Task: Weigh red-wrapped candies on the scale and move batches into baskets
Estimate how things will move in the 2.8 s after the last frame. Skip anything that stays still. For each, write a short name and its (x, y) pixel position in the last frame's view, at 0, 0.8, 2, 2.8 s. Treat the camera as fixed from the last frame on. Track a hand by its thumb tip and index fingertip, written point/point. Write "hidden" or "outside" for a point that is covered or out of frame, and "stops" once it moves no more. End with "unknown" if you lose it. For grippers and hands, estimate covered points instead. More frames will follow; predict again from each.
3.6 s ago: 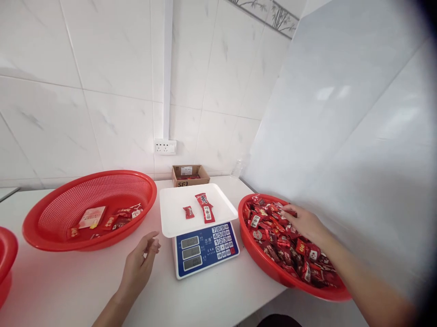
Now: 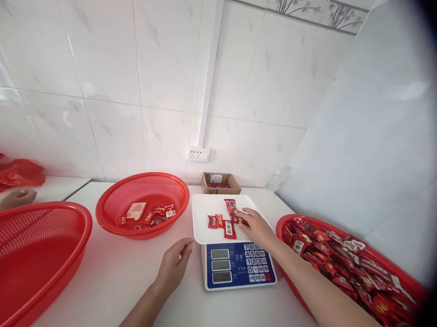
red candy with white patch: hidden (306, 267) (308, 267) (257, 231)
right hand: (242, 222)/(236, 213) (300, 252)/(297, 238) (317, 273)/(312, 256) (254, 233)/(258, 226)

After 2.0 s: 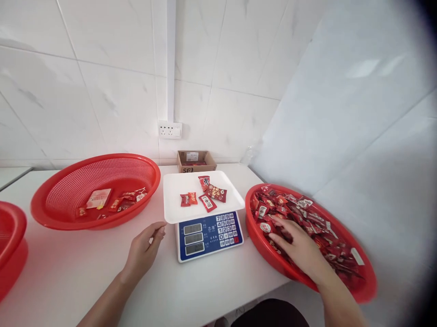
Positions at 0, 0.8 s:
red candy with white patch: (267, 227) (226, 204)
right hand: (274, 232)/(271, 218) (223, 206)/(227, 199)

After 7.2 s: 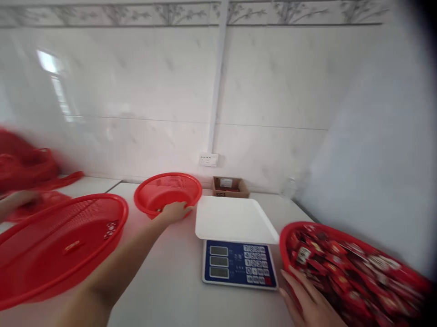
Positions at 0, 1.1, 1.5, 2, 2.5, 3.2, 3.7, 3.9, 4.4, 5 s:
small dark red candy: hidden hidden hidden hidden (348, 254) (226, 207) stops
dark red and white candy: hidden hidden hidden (353, 250) (357, 238) (234, 197) (230, 211) (234, 215) stops
bright orange candy: hidden hidden hidden hidden hidden (231, 218) (226, 226) stops
left hand: (192, 204)/(187, 204) (191, 231)/(193, 230) (193, 233)/(195, 232) (193, 233)/(195, 233) (193, 233)/(195, 232) (187, 229)/(191, 229) (189, 230)/(193, 231) (189, 230)/(193, 230) (189, 230)/(193, 230) (192, 232)/(194, 231)

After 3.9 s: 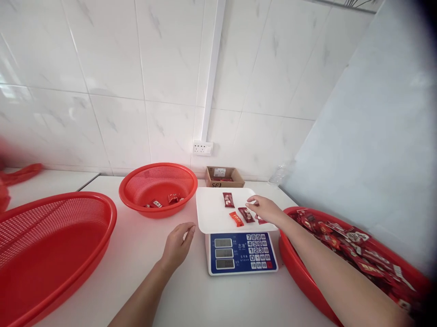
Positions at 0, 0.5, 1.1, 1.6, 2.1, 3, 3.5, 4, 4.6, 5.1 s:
long bright red candy: hidden hidden (306, 248) (272, 206) (246, 218) stops
red-wrapped candy: hidden hidden hidden hidden hidden hidden (335, 247) (275, 214) (223, 208) (223, 208)
right hand: (245, 205)/(246, 204) (248, 205)/(245, 203) (308, 256)/(310, 250) (276, 204)/(275, 201) (290, 224)/(287, 219) (344, 239)/(336, 235) (330, 242)/(325, 243) (276, 206)/(273, 206) (249, 194)/(247, 195) (315, 229)/(312, 229)

